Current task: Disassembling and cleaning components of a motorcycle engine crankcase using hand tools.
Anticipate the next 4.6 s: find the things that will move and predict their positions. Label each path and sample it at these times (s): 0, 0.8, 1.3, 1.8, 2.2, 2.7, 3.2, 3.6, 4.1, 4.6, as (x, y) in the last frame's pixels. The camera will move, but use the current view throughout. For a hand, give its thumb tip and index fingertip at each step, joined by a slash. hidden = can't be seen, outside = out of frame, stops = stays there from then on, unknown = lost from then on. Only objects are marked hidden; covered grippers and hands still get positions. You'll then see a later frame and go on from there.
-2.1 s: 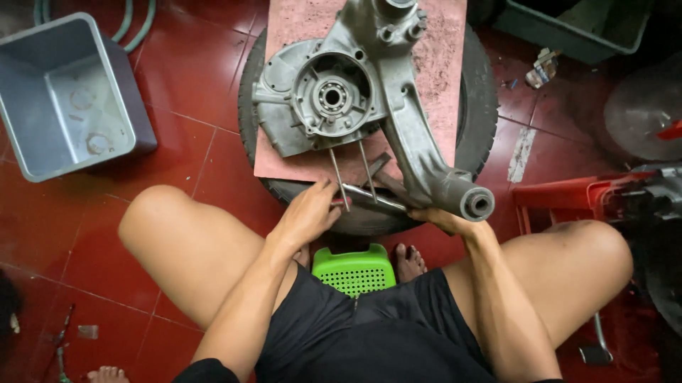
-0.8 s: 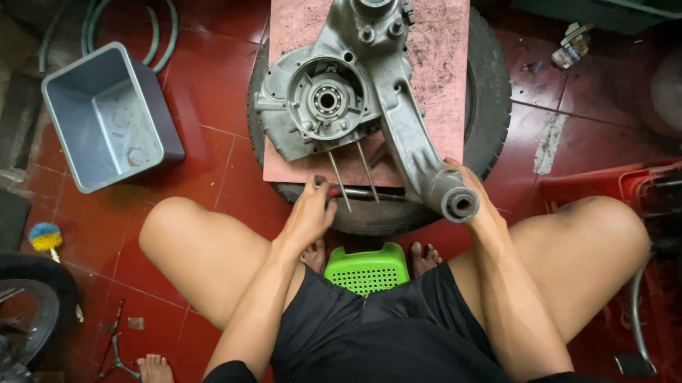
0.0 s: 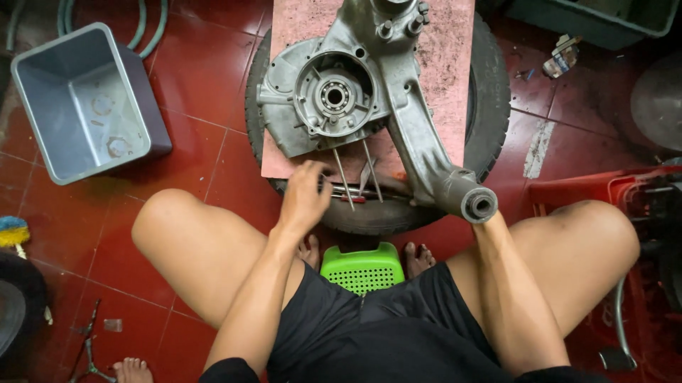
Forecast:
silver engine crankcase: (364, 96) (360, 102) (360, 87) (352, 94) (349, 92) (322, 86) (323, 55) (321, 74) (321, 89) (348, 91)
left hand: (328, 185)/(329, 170) (294, 125)/(262, 116) (256, 91)/(252, 96) (267, 77)/(267, 92) (248, 75)/(244, 88) (235, 108)/(222, 91) (275, 52)/(252, 33) (175, 37)/(201, 47) (242, 47)/(240, 51) (256, 86)/(260, 96)
right hand: (412, 201)/(416, 166) (413, 230)/(441, 146) (441, 190)/(482, 165) (412, 175)/(436, 176) (474, 156)/(487, 170) (509, 61)/(516, 53) (400, 80)/(397, 46) (344, 133)/(366, 49) (351, 157)/(373, 65) (385, 145)/(400, 60)

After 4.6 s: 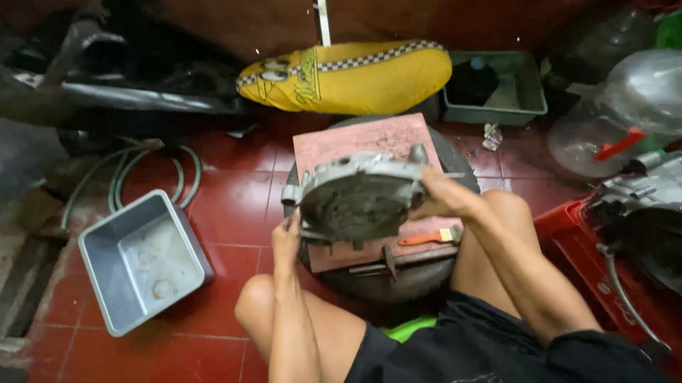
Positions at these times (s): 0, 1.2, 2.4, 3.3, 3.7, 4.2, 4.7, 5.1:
silver engine crankcase: (360, 197) (369, 152) stops
dark finned cylinder barrel: hidden outside outside outside (563, 259) (397, 242) (389, 241) (390, 227)
left hand: (298, 211)/(298, 217) (499, 217)/(503, 208) (609, 330)/(592, 324) (651, 316)/(631, 315) (528, 243)/(541, 249) (368, 255)/(378, 249) (343, 261)/(365, 262) (378, 244)/(390, 254)
right hand: (406, 227)/(398, 172) (519, 233)/(523, 224) outside outside (572, 306)/(606, 236) (412, 284)/(424, 229) (411, 245)/(398, 227) (428, 250)/(422, 230)

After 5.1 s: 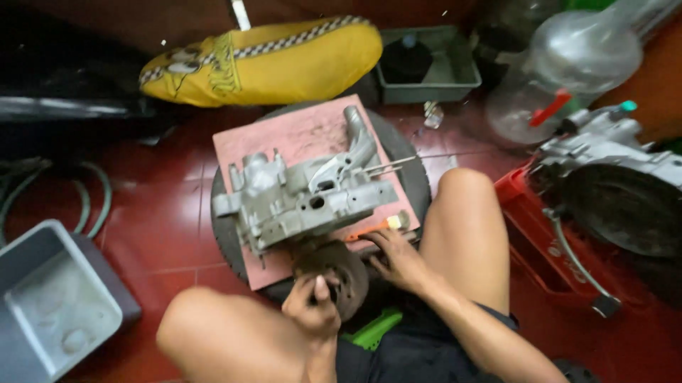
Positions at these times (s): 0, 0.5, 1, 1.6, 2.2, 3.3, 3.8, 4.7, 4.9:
dark finned cylinder barrel: (332, 277) (328, 292) (321, 293) (331, 285) (333, 287) (331, 300) (316, 291) (312, 289) (317, 284)
wooden-handled hammer: (384, 244) (396, 241) (407, 205) (387, 201) stops
orange-handled paintbrush: (379, 228) (379, 228) (379, 228) (384, 220) (398, 253) (397, 201) (388, 181) stops
left hand: (321, 278)/(335, 284) (305, 293)/(324, 293) (303, 296)/(324, 299) (318, 282)/(335, 287) (320, 284)/(337, 290) (322, 291)/(336, 296) (298, 289)/(324, 297) (301, 288)/(318, 292) (307, 283)/(324, 288)
right hand: (374, 262)/(364, 241) (380, 250)/(367, 235) (391, 222)/(397, 201) (365, 241)/(352, 228) (368, 259)/(366, 253) (367, 193)/(361, 190) (366, 258)/(365, 251) (353, 271)/(348, 254) (353, 271)/(350, 261)

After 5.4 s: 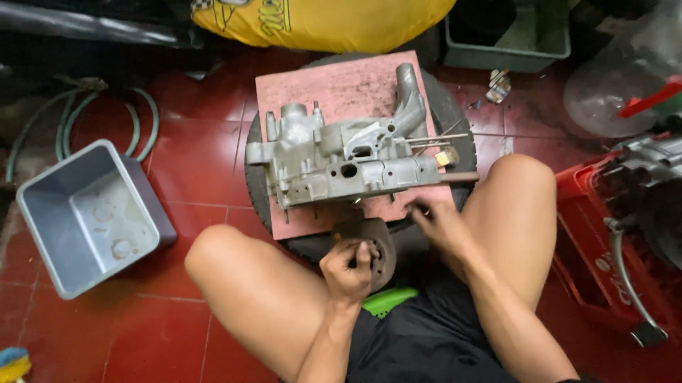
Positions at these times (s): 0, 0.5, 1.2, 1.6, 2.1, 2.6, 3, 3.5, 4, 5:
silver engine crankcase: (341, 157) (341, 157) (341, 157) (341, 157) (338, 153) (339, 150) (342, 147) (341, 130) (348, 127) (343, 142)
dark finned cylinder barrel: (363, 252) (371, 251) (371, 244) (377, 252) (377, 252) (377, 252) (377, 252) (377, 252) (377, 252) (378, 267)
long silver-handled screwdriver: (358, 200) (358, 200) (358, 200) (358, 200) (358, 200) (358, 200) (358, 200) (358, 200) (358, 200) (388, 202)
left hand: (361, 242)/(373, 262) (379, 238)/(384, 251) (349, 237)/(354, 229) (288, 234)/(298, 229) (244, 141)/(255, 154) (261, 136)/(266, 158) (259, 135)/(263, 158) (258, 124)/(259, 138) (244, 182)/(243, 182) (401, 284)/(395, 280)
right hand: (410, 219)/(407, 214) (390, 219)/(384, 213) (389, 224)/(385, 219) (411, 198)/(422, 182) (404, 138)/(430, 113) (406, 119)/(417, 126) (411, 117)/(421, 119) (413, 104)/(420, 106) (442, 137)/(451, 132) (402, 202)/(392, 183)

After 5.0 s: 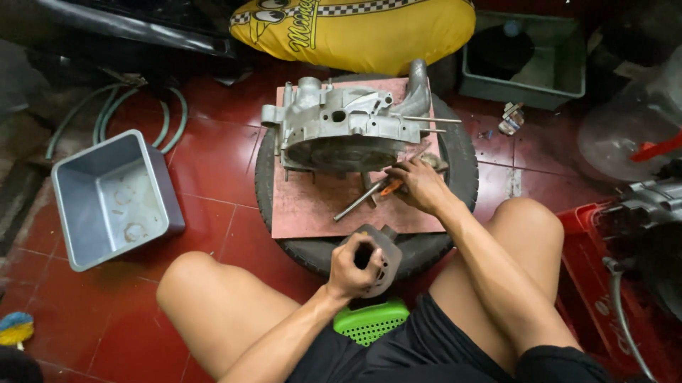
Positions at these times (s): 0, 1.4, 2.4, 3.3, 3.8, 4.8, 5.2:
dark finned cylinder barrel: (369, 259) (351, 223) (356, 221) (356, 210) (352, 205) (351, 204) (352, 198)
long silver-handled screwdriver: (380, 184) (432, 262) (411, 288) (322, 244) (332, 288) (349, 292) (346, 312)
left hand: (380, 250)/(375, 248) (352, 204)/(347, 190) (326, 217)/(323, 206) (315, 201)/(302, 192) (321, 187)/(308, 181) (322, 187)/(310, 183) (316, 181)/(308, 179)
right hand: (397, 195)/(390, 176) (512, 341)/(486, 298) (447, 330)/(436, 300) (380, 282)/(388, 266) (351, 252)/(345, 245) (353, 255)/(347, 251) (359, 270)/(357, 268)

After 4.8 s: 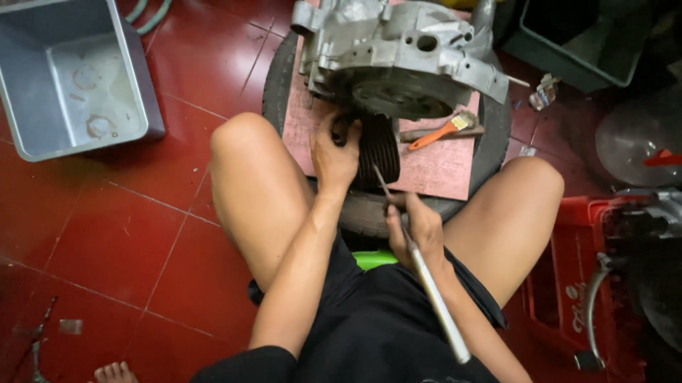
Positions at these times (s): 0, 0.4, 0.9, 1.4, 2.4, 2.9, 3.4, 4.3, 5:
dark finned cylinder barrel: (370, 150) (363, 146) (361, 146) (357, 144) (356, 146) (352, 143) (358, 141) (368, 142) (367, 149)
long silver-handled screwdriver: (413, 250) (421, 265) (410, 258) (443, 260) (410, 237) (406, 236) (418, 252) (439, 271) (470, 219)
left hand: (362, 122)/(347, 115) (354, 114)/(343, 111) (353, 119)/(346, 109) (335, 116)/(328, 111) (371, 133)/(373, 115) (363, 129)/(370, 116) (366, 130)/(374, 117) (382, 131)/(378, 115) (340, 130)/(337, 135)
right hand: (392, 207)/(387, 201) (393, 223)/(390, 220) (385, 210)/(379, 205) (416, 212)/(411, 210) (393, 195)/(390, 188) (389, 195)/(387, 192) (400, 209)/(394, 207) (415, 223)/(413, 224) (416, 187)/(408, 191)

